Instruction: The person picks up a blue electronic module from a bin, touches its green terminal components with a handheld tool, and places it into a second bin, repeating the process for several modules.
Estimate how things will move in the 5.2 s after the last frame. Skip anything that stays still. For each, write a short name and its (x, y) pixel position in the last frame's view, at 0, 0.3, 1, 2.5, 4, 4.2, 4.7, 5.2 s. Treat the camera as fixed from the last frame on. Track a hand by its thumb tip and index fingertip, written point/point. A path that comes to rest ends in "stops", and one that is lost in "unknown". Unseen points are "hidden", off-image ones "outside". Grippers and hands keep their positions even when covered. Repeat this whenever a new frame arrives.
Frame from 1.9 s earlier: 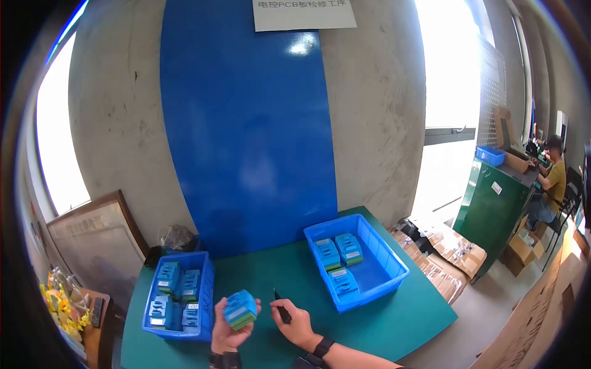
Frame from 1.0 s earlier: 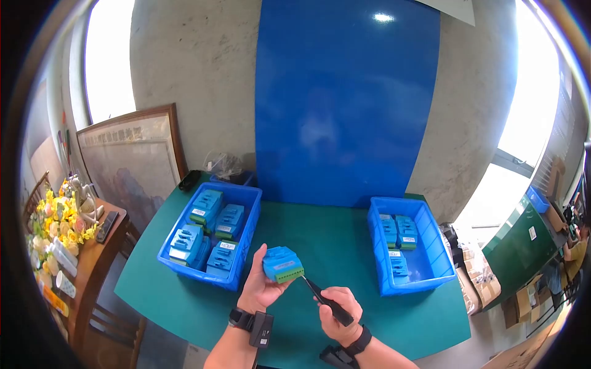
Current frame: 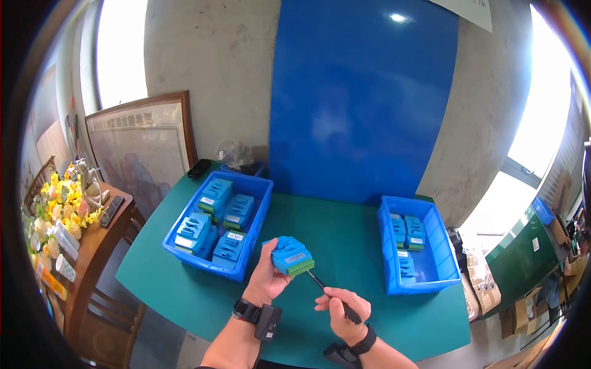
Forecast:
black handheld tool: (337, 299) (334, 303) (321, 307) (327, 302) (360, 267) (361, 265) (349, 285) (346, 288)
blue module with green terminals: (292, 256) (293, 255) (293, 257) (304, 253) (316, 246) (318, 243) (298, 238) (303, 240)
left hand: (274, 238)/(286, 242) (275, 238)/(287, 241) (280, 243)/(289, 244) (307, 268)/(298, 244) (301, 269)/(296, 231) (302, 270)/(304, 239) (301, 258)/(282, 232) (306, 261)/(285, 232)
right hand: (331, 295)/(327, 289) (328, 298)/(322, 292) (312, 304)/(309, 297) (319, 296)/(323, 292) (336, 266)/(352, 256) (336, 266)/(354, 255) (352, 273)/(337, 273) (340, 275)/(332, 276)

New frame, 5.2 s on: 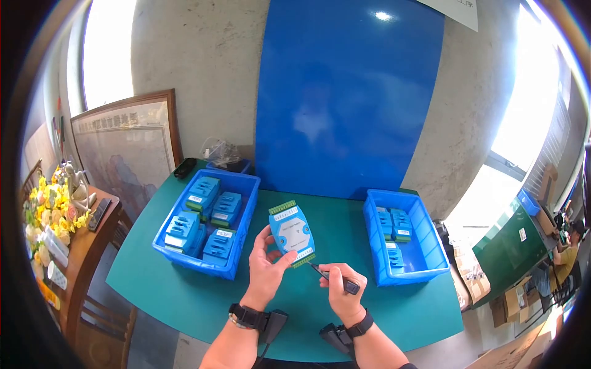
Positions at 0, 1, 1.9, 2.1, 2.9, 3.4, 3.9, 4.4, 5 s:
black handheld tool: (338, 280) (347, 273) (406, 265) (452, 233) (427, 255) (352, 272) (349, 282) (354, 280) (356, 283)
blue module with green terminals: (292, 234) (297, 237) (364, 279) (419, 231) (411, 251) (414, 256) stops
blue module with green terminals: (182, 231) (182, 231) (182, 231) (182, 231) (182, 231) (182, 231) (187, 224) (198, 218) (291, 262)
left hand: (296, 255)/(274, 226) (300, 259)/(280, 229) (331, 298)/(321, 246) (314, 270)/(299, 243) (313, 265)/(305, 251) (235, 215)/(229, 205) (196, 229)/(178, 214) (211, 226)/(187, 211) (279, 268)/(290, 250)
right hand: (331, 266)/(323, 268) (336, 266)/(333, 261) (384, 266)/(391, 255) (438, 229)/(447, 221) (412, 265)/(422, 253) (338, 268)/(342, 265) (338, 278)/(344, 277) (343, 276)/(350, 276) (344, 276)/(349, 278)

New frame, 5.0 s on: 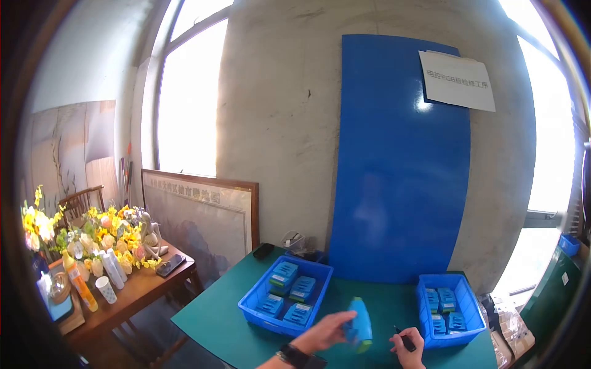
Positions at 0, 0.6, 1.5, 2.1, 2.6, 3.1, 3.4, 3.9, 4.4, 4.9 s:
black handheld tool: (405, 340) (395, 335) (362, 354) (360, 353) (370, 355) (394, 331) (398, 329) (395, 336) (398, 334) (404, 340)
blue module with green terminals: (358, 325) (354, 325) (345, 320) (345, 319) (352, 320) (368, 322) (363, 317) (364, 317) (366, 326) (367, 321)
left hand: (349, 329)/(358, 317) (346, 310)/(356, 315) (337, 307)/(345, 314) (336, 306)/(347, 313) (345, 312)/(353, 317) (356, 321)/(364, 317) (360, 327)/(361, 316) stops
right hand: (397, 336)/(401, 337) (390, 325)/(383, 325) (353, 348)/(359, 342) (352, 347)/(357, 342) (359, 347)/(365, 342) (378, 325)/(385, 322) (388, 321)/(389, 319) (389, 325)/(382, 324) (387, 323)/(387, 322) (394, 330)/(396, 332)

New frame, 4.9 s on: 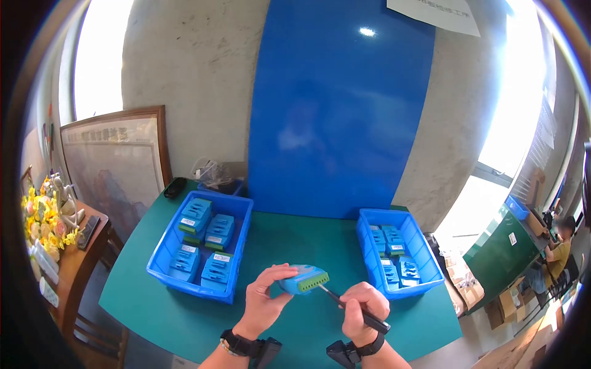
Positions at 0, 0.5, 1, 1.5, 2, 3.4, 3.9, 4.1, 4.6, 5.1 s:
black handheld tool: (359, 312) (364, 291) (416, 270) (406, 236) (405, 239) (321, 307) (348, 297) (351, 299) (343, 312) (341, 313)
blue module with green terminals: (304, 280) (314, 284) (367, 263) (383, 230) stops
blue module with green terminals: (195, 216) (195, 216) (195, 216) (195, 216) (195, 216) (205, 211) (298, 274) (293, 273) (294, 279) (289, 276)
left hand: (293, 293)/(295, 274) (303, 286)/(302, 278) (310, 297)/(310, 292) (306, 296)/(306, 292) (303, 288)/(304, 285) (212, 215)/(202, 214) (281, 258)/(298, 265) (279, 260)/(291, 265) (287, 270)/(287, 271) (278, 265)/(286, 270)
right hand: (344, 298)/(347, 300) (345, 289)/(348, 280) (395, 268)/(403, 268) (393, 237)/(396, 234) (394, 240)/(396, 230) (308, 303)/(304, 299) (340, 289)/(334, 278) (345, 293)/(340, 283) (327, 305)/(332, 297) (325, 303)/(327, 301)

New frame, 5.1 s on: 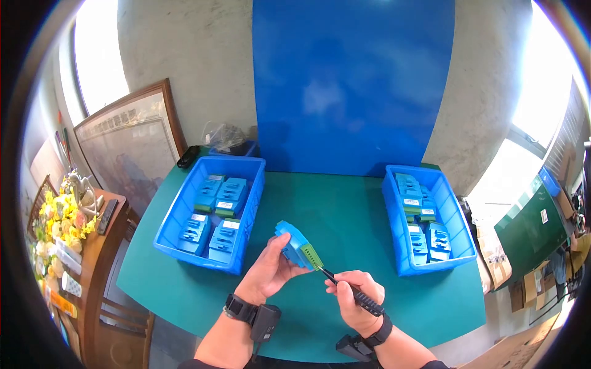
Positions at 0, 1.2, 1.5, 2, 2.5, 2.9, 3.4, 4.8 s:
black handheld tool: (354, 293) (353, 297) (351, 299) (347, 302) (348, 302) (348, 301) (347, 301) (352, 278)
blue module with green terminals: (298, 245) (298, 246) (299, 246) (298, 245) (297, 244) (298, 245) (297, 244) (331, 240)
left hand: (284, 232)/(296, 237) (285, 234)/(296, 238) (287, 236)/(294, 236) (287, 236)/(293, 235) (286, 235)/(293, 235) (287, 236)/(293, 234) (287, 236)/(289, 234) (299, 254)/(329, 247)
right hand: (336, 280)/(338, 278) (336, 285)/(338, 282) (333, 287)/(337, 283) (329, 294)/(334, 284) (329, 294)/(335, 285) (329, 293)/(335, 284) (329, 291)/(335, 283) (323, 275)/(344, 256)

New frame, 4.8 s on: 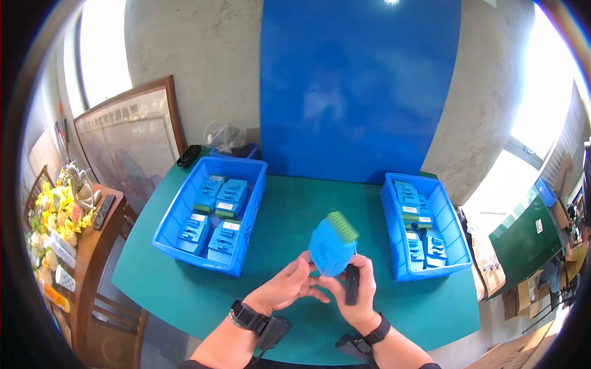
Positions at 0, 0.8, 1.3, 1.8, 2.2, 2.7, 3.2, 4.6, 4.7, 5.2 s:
black handheld tool: (352, 281) (368, 294) (364, 294) (364, 297) (363, 297) (362, 269) (349, 276) (349, 295) (350, 292) (358, 287)
blue module with green terminals: (333, 244) (306, 248) (304, 249) (304, 249) (302, 248) (305, 247) (319, 248) (298, 237) stops
left hand: (302, 257)/(329, 251) (306, 264)/(289, 230) (305, 269)/(289, 227) (305, 268)/(287, 227) (301, 266)/(288, 228) (308, 269)/(290, 222) (311, 265)/(316, 244) (300, 260)/(289, 223) stops
right hand: (324, 278)/(345, 260) (370, 289)/(359, 281) (368, 290)/(349, 284) (363, 293)/(345, 284) (361, 290)/(347, 286) (339, 271)/(351, 258) (333, 277)/(339, 266) (332, 286)/(337, 280) (334, 284)/(340, 278) (345, 277)/(349, 274)

